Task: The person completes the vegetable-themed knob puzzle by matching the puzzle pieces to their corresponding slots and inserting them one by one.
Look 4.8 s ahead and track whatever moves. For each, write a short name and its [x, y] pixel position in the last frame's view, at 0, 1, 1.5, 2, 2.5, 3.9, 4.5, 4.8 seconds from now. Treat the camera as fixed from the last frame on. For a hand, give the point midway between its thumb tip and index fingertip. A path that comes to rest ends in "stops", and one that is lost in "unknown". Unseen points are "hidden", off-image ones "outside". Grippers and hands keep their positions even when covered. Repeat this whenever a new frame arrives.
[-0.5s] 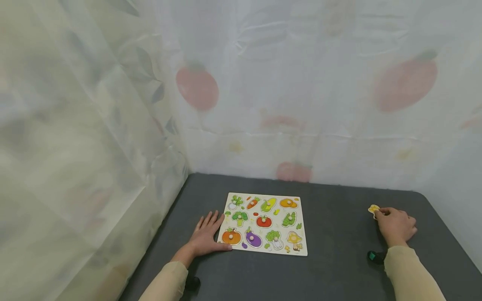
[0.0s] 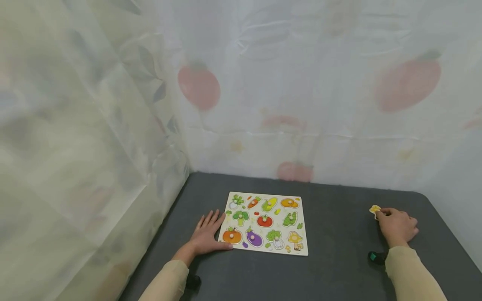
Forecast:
yellow mushroom puzzle piece: [376, 211] [377, 209] [373, 207] [357, 209] [335, 214] [303, 229] [296, 238] [296, 239]
right hand: [381, 213] [382, 210] [375, 209] [357, 211] [334, 216] [300, 233] [293, 240] [292, 242]

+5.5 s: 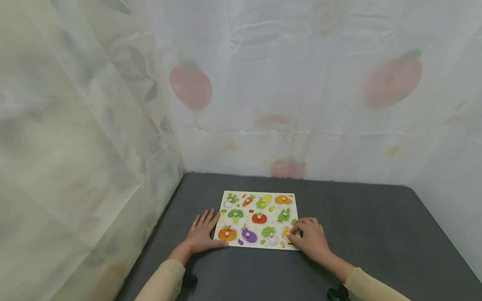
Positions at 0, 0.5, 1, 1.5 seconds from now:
right hand: [285, 238] [285, 238] [285, 238] [301, 236]

